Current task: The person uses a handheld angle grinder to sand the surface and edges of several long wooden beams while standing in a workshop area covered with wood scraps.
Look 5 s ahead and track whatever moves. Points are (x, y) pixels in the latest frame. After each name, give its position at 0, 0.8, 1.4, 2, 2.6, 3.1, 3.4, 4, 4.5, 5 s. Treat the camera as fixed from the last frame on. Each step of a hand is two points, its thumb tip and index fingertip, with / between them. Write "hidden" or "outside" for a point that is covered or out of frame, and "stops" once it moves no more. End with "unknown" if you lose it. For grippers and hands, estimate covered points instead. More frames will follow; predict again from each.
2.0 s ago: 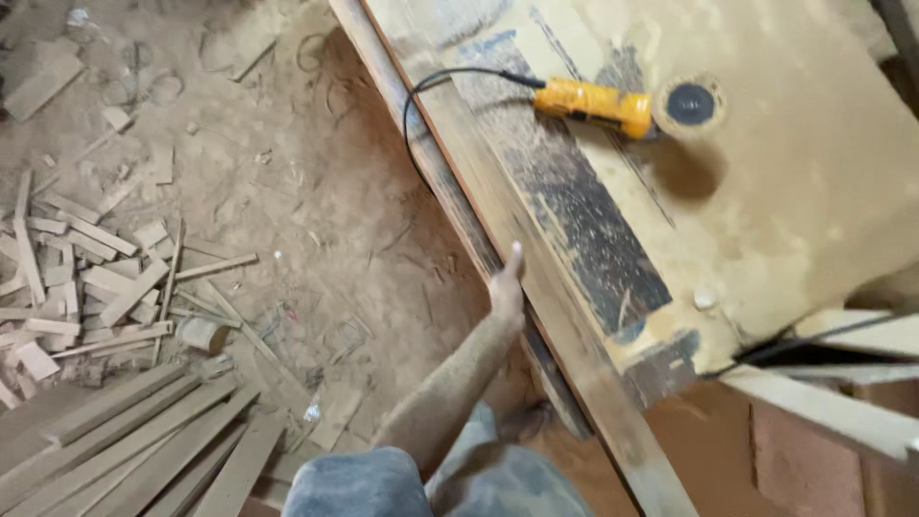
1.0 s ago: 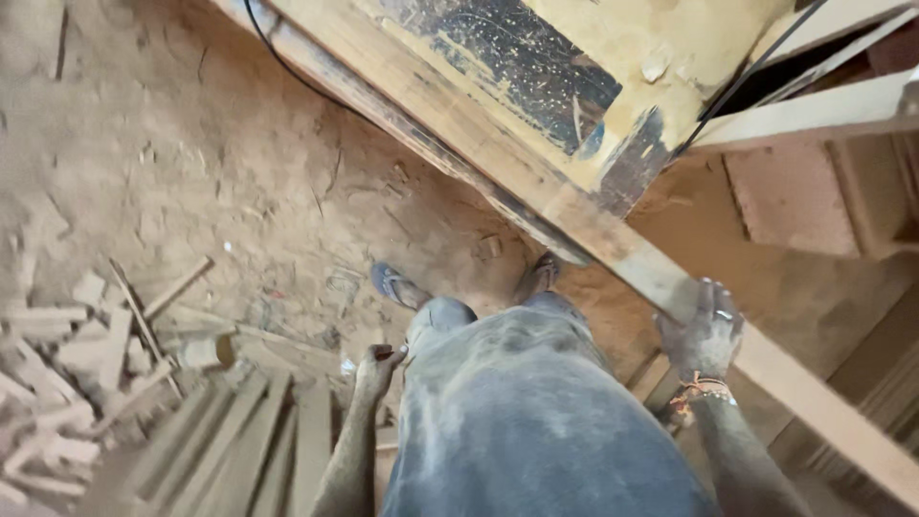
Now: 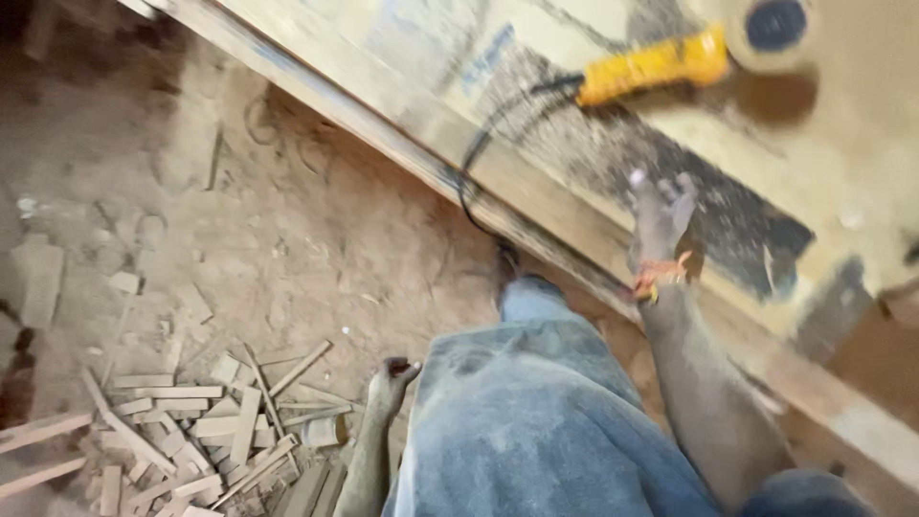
yellow angle grinder: (689, 60) (720, 204) (547, 279) (557, 286) (568, 309) (567, 318) (569, 326) (570, 261) (473, 215) (385, 135)
left hand: (418, 361)/(402, 357) (300, 319)/(288, 316) (444, 289)/(472, 280) (484, 329)/(494, 284) (436, 332)/(444, 323) (452, 361)/(457, 355) (497, 382)/(498, 351) (563, 323)/(570, 299) (481, 272)/(489, 251) (401, 191)/(416, 174)
right hand: (641, 180)/(682, 178) (724, 98)/(755, 100) (519, 305)/(537, 277) (522, 286)/(530, 280) (541, 292)/(565, 290) (541, 309)/(566, 301) (535, 317)/(559, 307) (553, 249)/(606, 229) (460, 181)/(512, 160) (354, 97)/(409, 65)

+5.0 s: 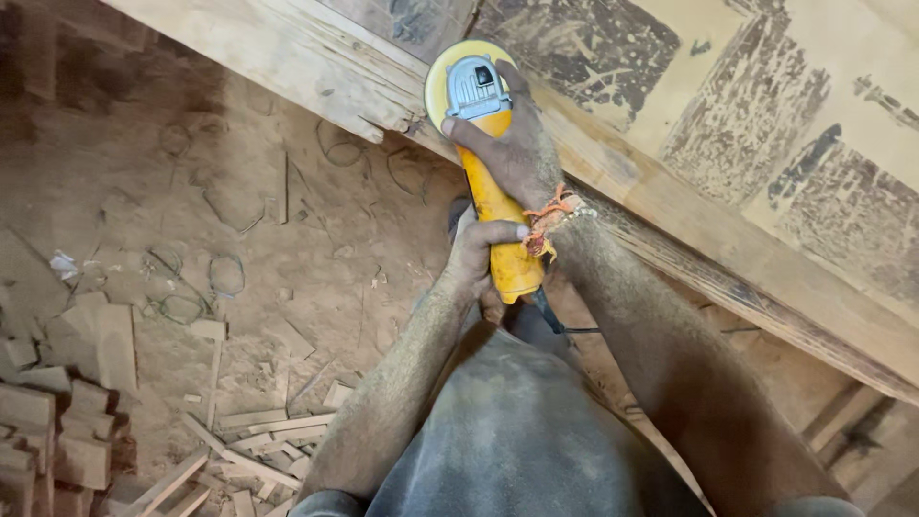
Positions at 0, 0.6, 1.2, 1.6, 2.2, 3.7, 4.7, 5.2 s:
yellow angle grinder: (488, 161) (640, 275) (777, 366) (887, 421) (875, 378) (541, 222) (735, 364) (823, 433)
left hand: (523, 232)/(532, 201) (646, 354)/(651, 316) (770, 443)/(771, 412) (875, 497)/(869, 470) (863, 448)/(863, 420) (545, 286)/(551, 260) (701, 422)/(705, 395) (792, 490)/(792, 465)
right hand: (452, 131)/(505, 65) (620, 247)/(679, 202) (775, 336)/(839, 311) (893, 386)/outside (889, 336)/outside (518, 180)/(556, 128) (752, 330)/(807, 308) (840, 396)/(895, 384)

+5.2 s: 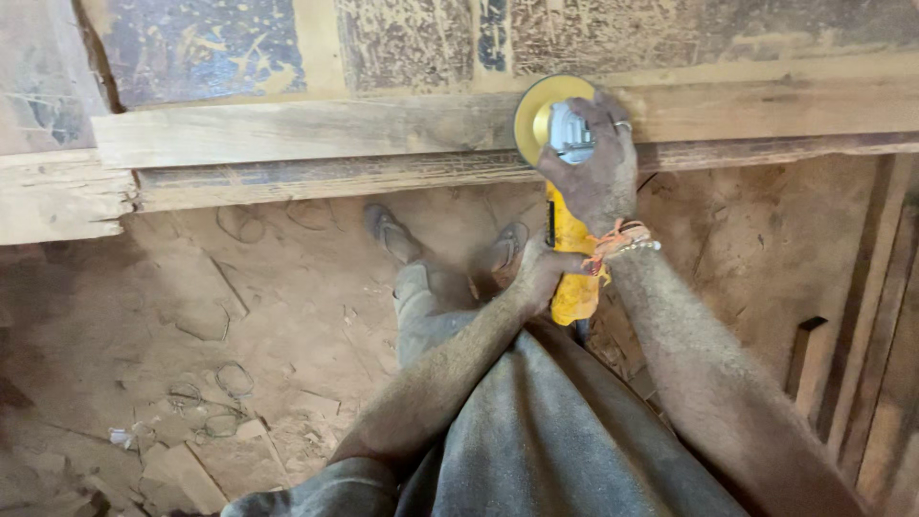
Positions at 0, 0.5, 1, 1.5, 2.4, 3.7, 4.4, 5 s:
yellow angle grinder: (572, 194) (542, 204) (373, 219) (553, 220) (532, 235) (614, 240) (779, 211) (501, 221)
left hand: (590, 264)/(590, 240) (558, 270)/(565, 246) (401, 283)/(411, 253) (569, 286)/(572, 264) (561, 302)/(562, 278) (651, 312)/(646, 271) (797, 293)/(791, 263) (539, 288)/(545, 262)
right hand: (548, 151)/(575, 103) (524, 159)/(548, 116) (334, 183)/(343, 132) (534, 177)/(555, 135) (500, 203)/(525, 150) (579, 220)/(626, 159) (768, 170)/(821, 130) (469, 197)/(489, 143)

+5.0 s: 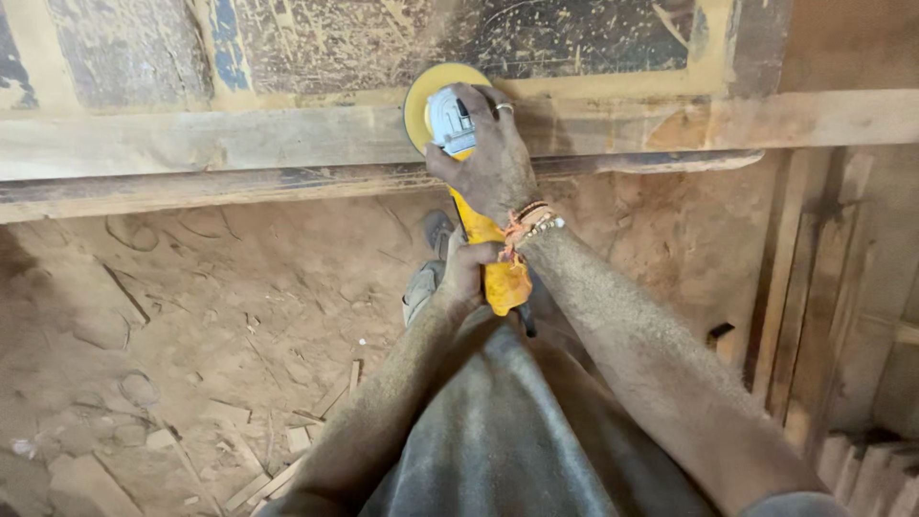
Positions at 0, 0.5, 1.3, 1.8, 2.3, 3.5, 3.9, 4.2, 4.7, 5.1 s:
yellow angle grinder: (471, 184) (640, 187) (837, 172) (736, 173) (579, 185) (730, 197) (823, 177) (823, 175) (496, 226) (607, 223)
left hand: (509, 256)/(516, 230) (653, 263)/(660, 241) (849, 253)/(853, 228) (774, 246)/(770, 221) (620, 247)/(615, 225) (757, 270)/(750, 231) (849, 257)/(842, 229) (846, 252)/(839, 225) (541, 276)/(537, 247) (635, 286)/(630, 255)
right hand: (438, 157)/(460, 98) (617, 146)/(649, 96) (820, 129)/(865, 80) (712, 132)/(741, 78) (542, 154)/(553, 99) (707, 171)/(731, 111) (800, 140)/(834, 88) (798, 135)/(839, 77) (451, 196)/(445, 145) (576, 195)/(589, 137)

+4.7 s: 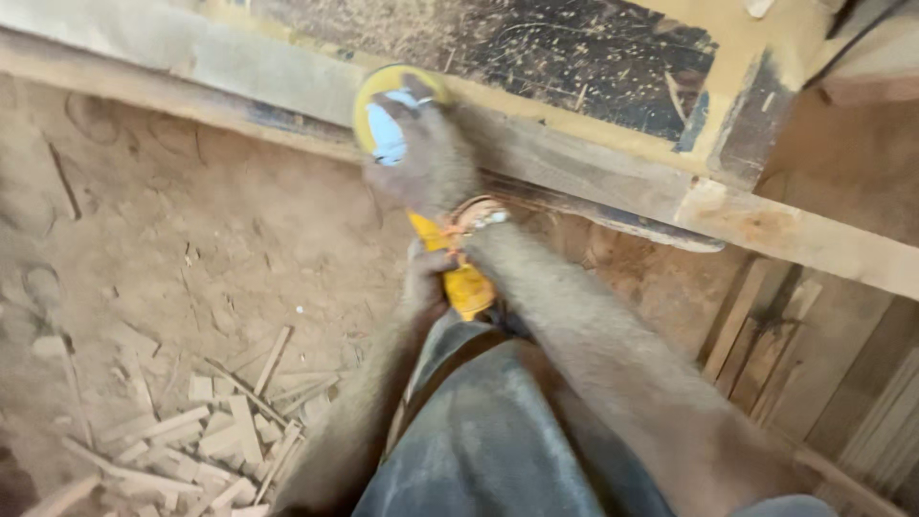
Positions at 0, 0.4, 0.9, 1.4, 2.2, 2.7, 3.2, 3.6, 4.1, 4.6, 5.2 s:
yellow angle grinder: (424, 194) (532, 222) (709, 270) (731, 255) (670, 231) (620, 225) (341, 258) (278, 328) (185, 403) (175, 419) (194, 363)
long pale wooden plank: (524, 148) (524, 148) (524, 148) (524, 148) (524, 148) (524, 148) (502, 109) (437, 123) (356, 144) (303, 163) (452, 186)
left hand: (458, 259)/(465, 232) (545, 293)/(551, 265) (717, 340)/(714, 321) (747, 344)/(739, 303) (679, 308)/(683, 275) (642, 305)/(640, 272) (410, 316)/(403, 271) (345, 367)/(327, 320) (245, 413)/(236, 372) (257, 430)/(248, 390) (307, 410)/(294, 350)
right hand: (378, 142)/(388, 92) (506, 182)/(531, 128) (699, 228)/(728, 194) (807, 260)/(793, 234) (653, 222)/(682, 185) (665, 194)/(679, 175) (509, 185)/(537, 110) (439, 200)/(455, 140) (427, 223)/(427, 151) (257, 205)/(230, 114) (523, 262)/(547, 187)

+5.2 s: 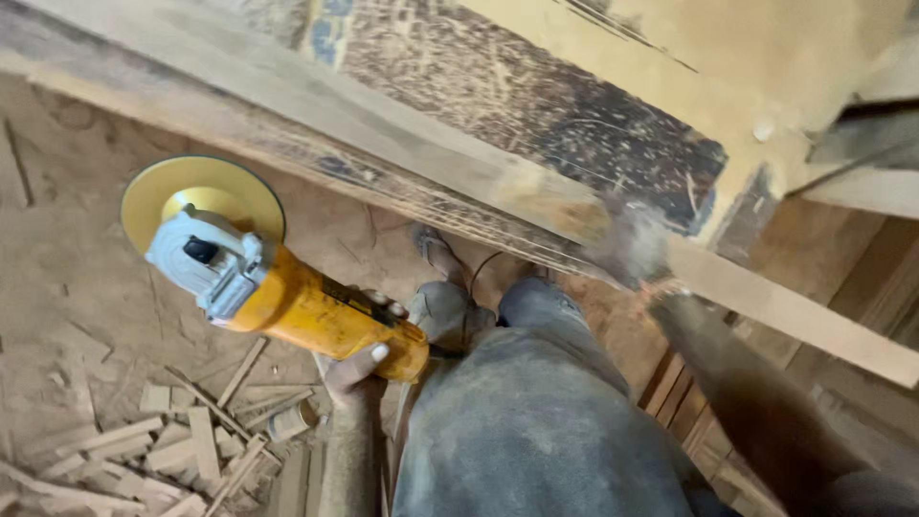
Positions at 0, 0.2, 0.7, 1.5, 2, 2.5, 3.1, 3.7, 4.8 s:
yellow angle grinder: (266, 287) (317, 260) (490, 239) (671, 274) (608, 237) (448, 181) (561, 257) (515, 219) (645, 291)
long pale wooden plank: (495, 180) (501, 186) (524, 152) stops
left hand: (378, 354)/(363, 295) (407, 344)/(397, 285) (512, 308)/(514, 271) (669, 338)/(672, 318) (605, 305)/(611, 277) (469, 256)/(481, 226) (566, 329)/(571, 304) (516, 294)/(521, 274) (631, 351)/(635, 334)
right hand: (566, 256)/(600, 191) (530, 244)/(567, 179) (471, 235)/(512, 182) (669, 244)/(722, 216) (597, 204)/(636, 166) (422, 155)/(459, 99) (547, 234)/(592, 197) (493, 192)/(544, 137) (646, 257)/(686, 231)

